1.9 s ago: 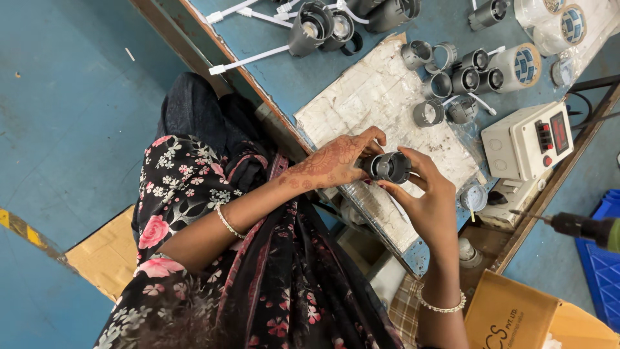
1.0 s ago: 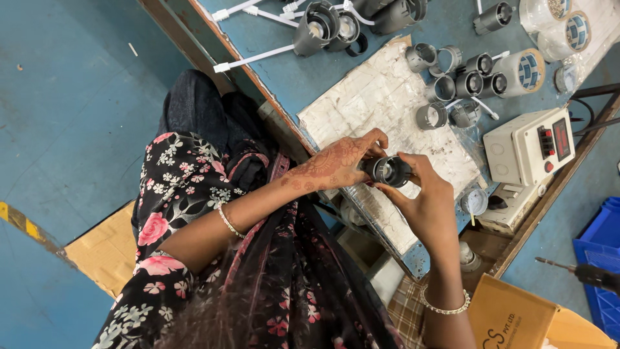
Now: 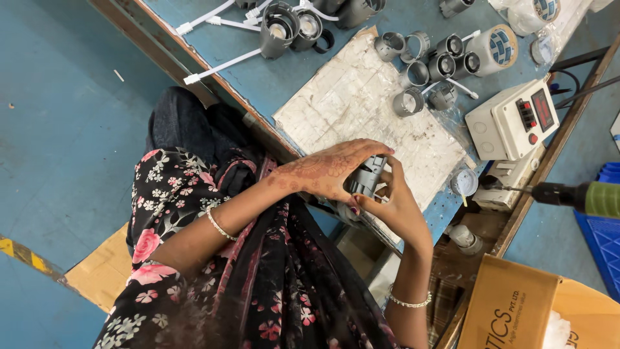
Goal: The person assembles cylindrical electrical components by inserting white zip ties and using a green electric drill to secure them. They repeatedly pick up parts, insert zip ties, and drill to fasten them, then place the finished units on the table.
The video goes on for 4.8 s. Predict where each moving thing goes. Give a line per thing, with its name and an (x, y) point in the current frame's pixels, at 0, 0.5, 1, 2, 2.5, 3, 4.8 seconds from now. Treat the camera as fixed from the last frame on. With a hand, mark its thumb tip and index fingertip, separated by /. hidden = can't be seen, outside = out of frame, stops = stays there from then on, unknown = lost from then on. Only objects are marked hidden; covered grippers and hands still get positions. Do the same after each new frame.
left hand: (356, 214)/(390, 149) (363, 202)/(385, 153) stops
right hand: (356, 199)/(377, 157) (400, 169)/(400, 150) (426, 137)/(429, 134) (411, 161)/(412, 159) (376, 172)/(382, 167) (383, 172)/(384, 165) (599, 250)/(615, 239)

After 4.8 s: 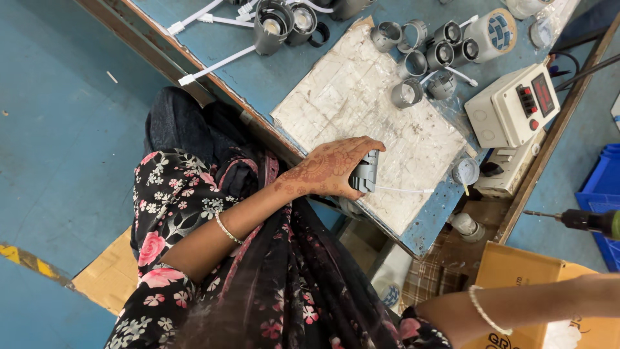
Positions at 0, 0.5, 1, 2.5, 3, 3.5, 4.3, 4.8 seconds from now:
grey cylindrical lamp assembly with white lead: (363, 172) (365, 173) (364, 175) (365, 171) (367, 171) (370, 168) (410, 172) (371, 160)
green electric screwdriver: (604, 223) (591, 228) (543, 184) (517, 172) (541, 173) outside outside outside
left hand: (361, 192)/(381, 149) (361, 193)/(382, 149) (361, 195)/(382, 150) (362, 194)/(382, 147) (363, 194)/(383, 146) (367, 195)/(391, 138) (398, 219)/(429, 134) (370, 184)/(385, 130)
right hand: (596, 236)/(611, 225) outside (593, 244)/(533, 148) (465, 142)/(485, 145) (464, 139)/(499, 137) outside (435, 165)/(398, 158) (412, 155)/(411, 146)

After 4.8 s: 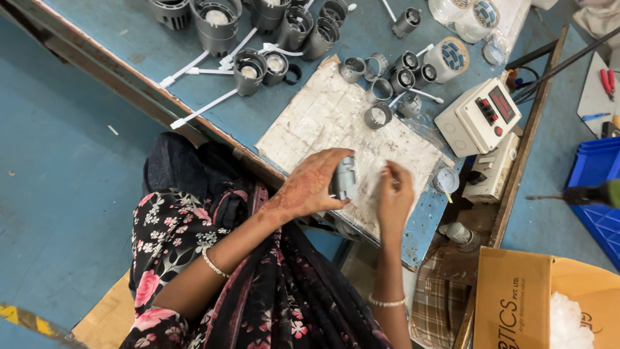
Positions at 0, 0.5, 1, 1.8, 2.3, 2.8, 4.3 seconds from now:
green electric screwdriver: (604, 193) (604, 193) (604, 193) (604, 193) (572, 181) (518, 160) (487, 171)
right hand: (387, 169)/(385, 161) (400, 156)/(402, 154) (363, 171)/(364, 166) (366, 178)/(365, 167) outside/(618, 189) (593, 202)/(515, 146) (417, 172)/(424, 150)

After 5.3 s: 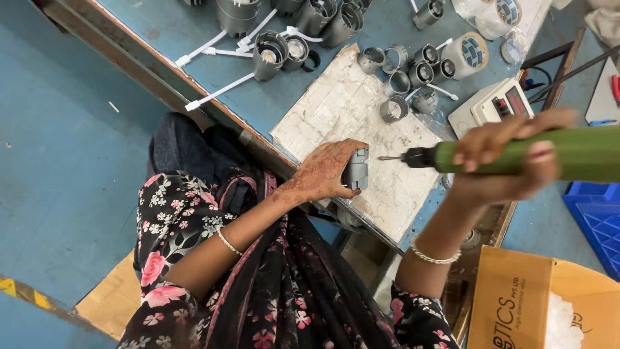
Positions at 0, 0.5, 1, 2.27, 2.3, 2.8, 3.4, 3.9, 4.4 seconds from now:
grey cylindrical lamp assembly with white lead: (356, 170) (342, 122) (328, 111) (304, 79) stops
green electric screwdriver: (538, 155) outside stops
dark cylindrical LED module with white lead: (425, 56) (425, 56) (425, 56) (425, 56) (425, 56) (424, 49) (384, 124) (354, 164) (351, 159)
grey notched cylindrical sleeve: (393, 110) (393, 110) (393, 110) (393, 110) (393, 110) (393, 110) (393, 110) (404, 124) (398, 162)
left hand: (357, 192)/(365, 147) (350, 161)/(350, 115) (340, 140)/(350, 112) (444, 69)/(469, 34) (443, 69)/(469, 38) (444, 65)/(464, 42) (431, 158)/(439, 120) (371, 192)/(380, 160) (368, 183)/(386, 158)
right hand: (532, 147)/(527, 137) (577, 231)/(589, 224) (403, 176)/(403, 173) (403, 164)/(413, 153) (403, 164)/(412, 153) (401, 163)/(404, 157) (413, 156)/(426, 144) (416, 138)/(421, 141) (413, 182)/(430, 157)

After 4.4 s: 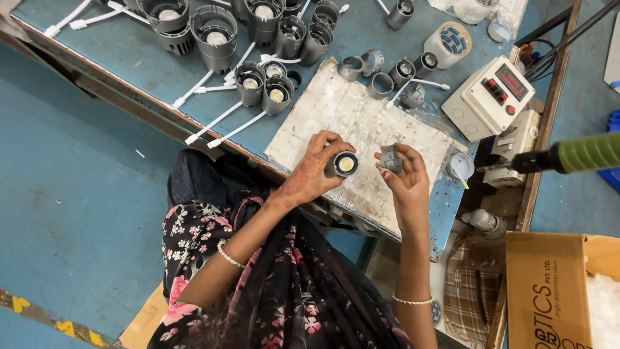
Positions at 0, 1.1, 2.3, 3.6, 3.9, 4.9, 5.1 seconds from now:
dark cylindrical LED module with white lead: (342, 164) (346, 176) (351, 179) (347, 183) (351, 177) (350, 198) (350, 199)
grey notched cylindrical sleeve: (390, 159) (392, 177) (361, 179) (355, 181) (358, 170) (350, 182) (350, 182)
left hand: (342, 180)/(353, 153) (344, 198)/(361, 151) (346, 196)/(351, 155) (340, 197)/(345, 154) (347, 193)/(344, 151) (343, 211)/(358, 163) (341, 210)/(359, 163)
right hand: (384, 171)/(398, 145) (384, 193)/(392, 157) (356, 196)/(357, 160) (345, 198)/(353, 162) (342, 197)/(375, 149) (343, 203)/(360, 176) (341, 200)/(358, 181)

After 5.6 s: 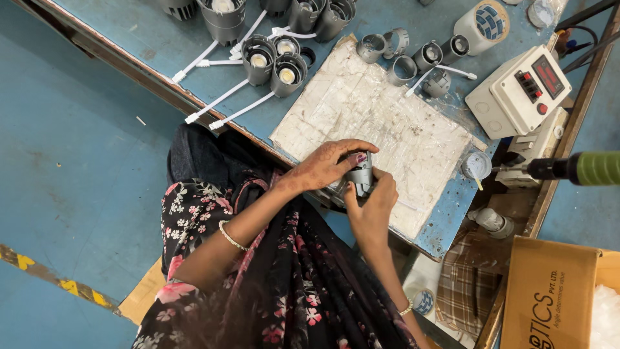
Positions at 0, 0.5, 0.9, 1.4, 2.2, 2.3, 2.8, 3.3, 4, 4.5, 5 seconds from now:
dark cylindrical LED module with white lead: (362, 189) (359, 190) (358, 187) (357, 195) (359, 192) (360, 191) (363, 186) (364, 195) (375, 194) stops
left hand: (364, 160)/(377, 148) (358, 163)/(376, 154) (364, 162)/(375, 146) (365, 158)/(367, 161) (361, 153)/(362, 156) (361, 152)/(364, 155) (360, 170)/(366, 137) (369, 176)/(372, 165) (363, 170)/(370, 156) (363, 165)/(375, 151) (363, 187)/(372, 134)

